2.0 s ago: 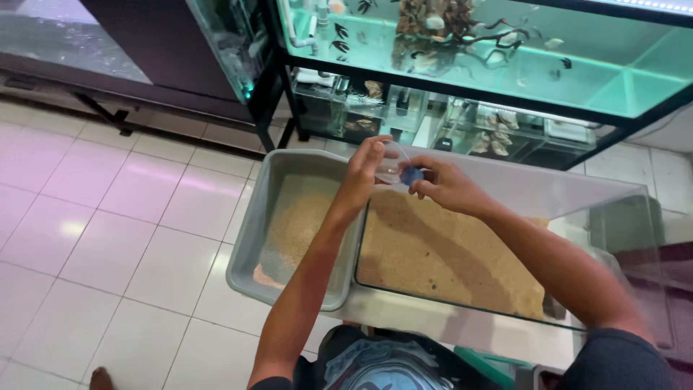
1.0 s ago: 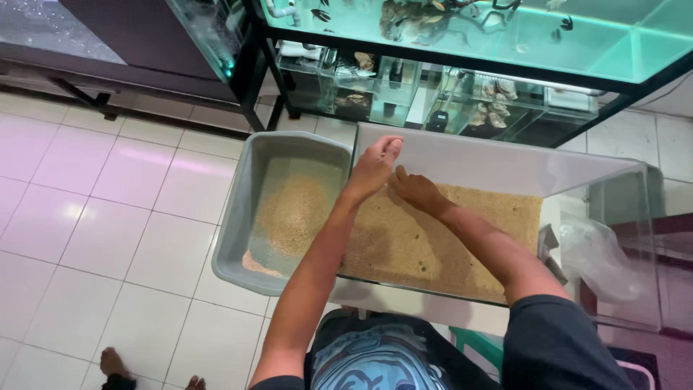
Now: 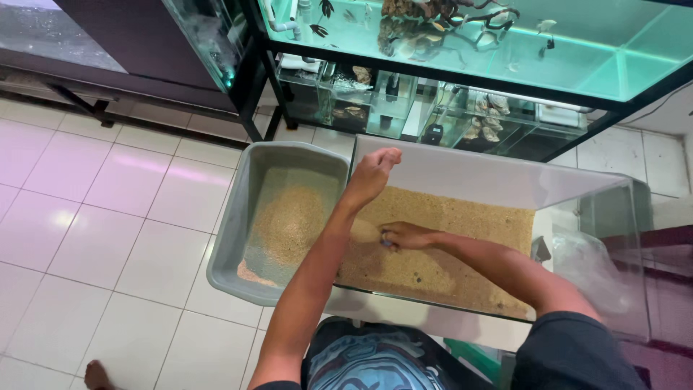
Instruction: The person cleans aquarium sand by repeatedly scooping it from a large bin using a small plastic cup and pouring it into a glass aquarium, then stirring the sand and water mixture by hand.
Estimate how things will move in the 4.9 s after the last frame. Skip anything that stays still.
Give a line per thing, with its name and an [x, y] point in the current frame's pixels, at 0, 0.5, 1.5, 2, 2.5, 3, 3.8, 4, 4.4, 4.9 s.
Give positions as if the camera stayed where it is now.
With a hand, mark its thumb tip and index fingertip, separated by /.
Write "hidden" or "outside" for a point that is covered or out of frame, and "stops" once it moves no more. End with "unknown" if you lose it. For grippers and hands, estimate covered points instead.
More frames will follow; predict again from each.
clear plastic scoop with blue handle: [371, 234] [411, 195] [306, 161] [286, 180] [280, 175] [398, 174] [466, 211] [465, 207] [426, 241] [403, 253]
left hand: [397, 150]/[402, 152] [381, 144]/[404, 152] [256, 147]/[276, 143] [258, 178]/[260, 175] [246, 166]/[253, 161] [378, 143]/[391, 144] [455, 181]/[451, 171] [451, 186]/[445, 175] [447, 184]/[438, 180] [437, 178]/[432, 176]
right hand: [385, 235]/[377, 242] [434, 201]/[411, 196] [324, 161]/[330, 166] [300, 188]/[301, 171] [303, 188]/[292, 166] [417, 189]/[410, 161] [475, 226]/[480, 211] [471, 221]/[479, 206] [435, 260]/[431, 246] [414, 267]/[413, 266]

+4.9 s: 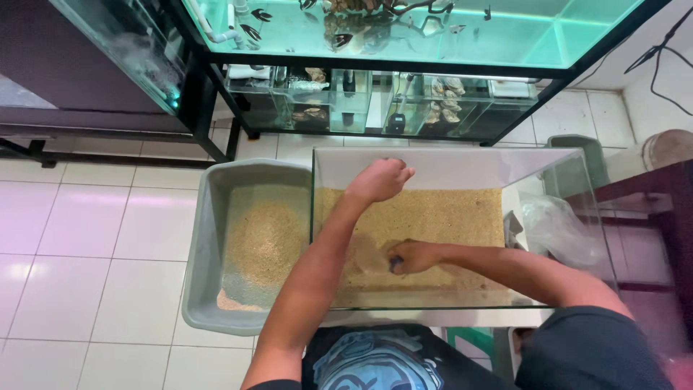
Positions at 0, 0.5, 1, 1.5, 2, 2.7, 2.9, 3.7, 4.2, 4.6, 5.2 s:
clear plastic scoop with blue handle: [381, 258] [400, 188] [268, 176] [236, 191] [371, 180] [363, 201] [370, 216] [372, 218] [323, 177] [247, 187] [228, 194]
left hand: [401, 180]/[397, 178] [390, 138]/[405, 160] [234, 146]/[254, 148] [205, 184]/[225, 175] [326, 159]/[340, 154] [358, 171]/[363, 167] [357, 171]/[363, 165] [337, 164]/[355, 163] [282, 157]/[307, 143] [204, 178]/[225, 159] [202, 210]/[206, 198]
right hand: [395, 270]/[394, 268] [429, 194]/[407, 192] [287, 185]/[276, 166] [265, 190]/[242, 183] [385, 197]/[381, 172] [382, 205]/[376, 196] [370, 220]/[373, 210] [394, 219]/[377, 222] [350, 179]/[327, 177] [270, 181]/[258, 172] [240, 189]/[242, 186]

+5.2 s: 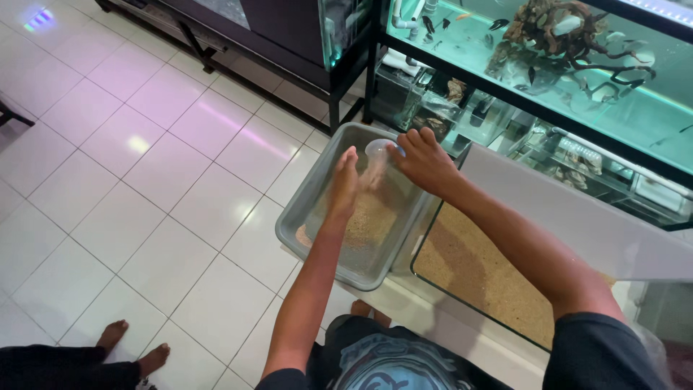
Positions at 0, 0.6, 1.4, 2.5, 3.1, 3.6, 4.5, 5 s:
clear plastic scoop with blue handle: [381, 151] [489, 167] [578, 274] [494, 252] [456, 241] [445, 239] [472, 251] [450, 257]
left hand: [353, 154]/[354, 147] [467, 142]/[469, 136] [555, 227]/[555, 213] [544, 209]/[539, 197] [533, 191]/[525, 191] [529, 182]/[520, 189] [518, 182]/[511, 189] [515, 185]/[503, 192]
right hand: [392, 152]/[396, 150] [497, 194]/[503, 164] [579, 285]/[585, 280] [498, 266]/[504, 263] [473, 256]/[480, 252] [452, 255]/[456, 251] [479, 265]/[478, 252] [455, 270]/[455, 263]

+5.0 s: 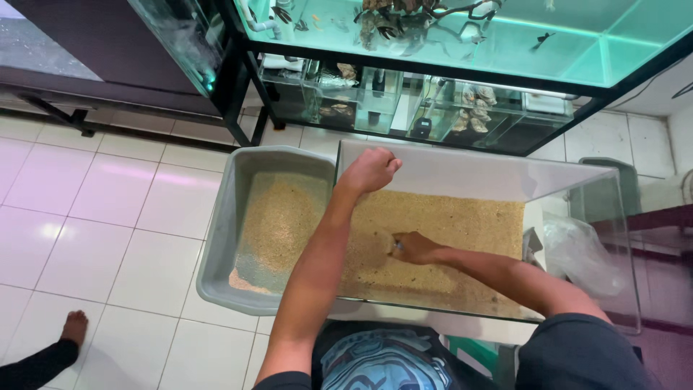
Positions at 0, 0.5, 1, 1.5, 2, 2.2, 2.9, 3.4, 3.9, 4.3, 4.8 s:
clear plastic scoop with blue handle: [381, 244] [413, 228] [424, 167] [317, 175] [262, 195] [257, 190] [346, 177] [404, 203] [372, 233] [376, 230] [396, 185]
left hand: [399, 164]/[395, 171] [412, 152]/[419, 169] [395, 123]/[429, 128] [277, 143]/[308, 137] [228, 189]/[228, 178] [227, 194]/[218, 185] [313, 149]/[333, 145] [383, 162]/[388, 160] [384, 161]/[385, 151] [382, 160]/[386, 153] [358, 146]/[385, 149]
right hand: [389, 255]/[389, 247] [433, 232]/[426, 238] [451, 183]/[428, 178] [338, 180]/[339, 194] [276, 203]/[281, 189] [283, 196]/[272, 178] [364, 195]/[356, 175] [418, 220]/[411, 207] [373, 243]/[374, 235] [389, 229]/[385, 236] [420, 195]/[402, 195]

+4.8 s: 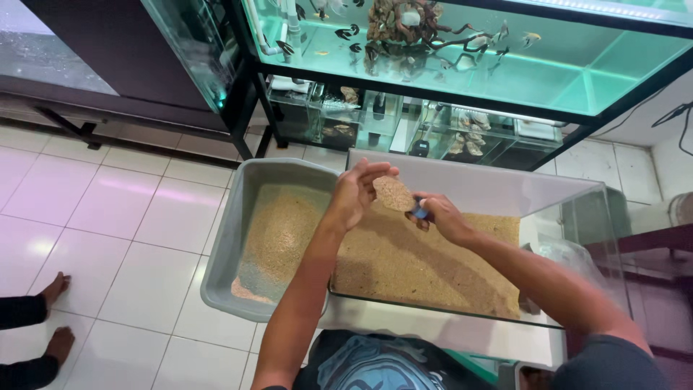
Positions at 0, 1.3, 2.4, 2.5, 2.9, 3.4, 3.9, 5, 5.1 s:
clear plastic scoop with blue handle: [398, 197] [260, 196] [401, 183] [406, 190] [395, 219] [360, 247] [377, 252] [274, 197] [271, 200]
left hand: [365, 159]/[389, 163] [231, 206]/[231, 196] [368, 165]/[374, 161] [381, 167]/[387, 164] [386, 172]/[391, 173] [384, 172]/[390, 172] [380, 172]/[391, 176] [239, 183]/[248, 176] [238, 193]/[241, 187]
right hand: [421, 207]/[404, 207] [287, 199]/[269, 187] [419, 196]/[409, 185] [424, 203]/[414, 190] [408, 234]/[405, 218] [364, 254]/[366, 251] [395, 248]/[393, 259] [294, 200]/[293, 189] [286, 202]/[285, 190]

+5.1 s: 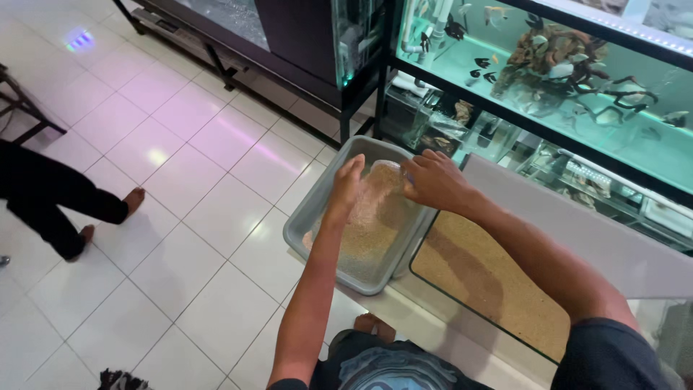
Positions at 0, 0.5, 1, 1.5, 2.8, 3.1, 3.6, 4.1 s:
clear plastic scoop with blue handle: [389, 173] [387, 174] [466, 192] [512, 236] [478, 253] [508, 222] [457, 176] [387, 172]
left hand: [364, 157]/[364, 154] [371, 182]/[356, 175] [430, 153]/[440, 152] [522, 206]/[527, 205] [512, 193]/[512, 198] [498, 172]/[512, 186] [429, 146]/[451, 146] [363, 161]/[360, 155]
right hand: [402, 180]/[404, 170] [408, 190]/[397, 171] [480, 209]/[478, 188] [522, 251]/[520, 236] [500, 256]/[486, 259] [537, 232]/[514, 233] [484, 180]/[467, 191] [397, 180]/[401, 166]

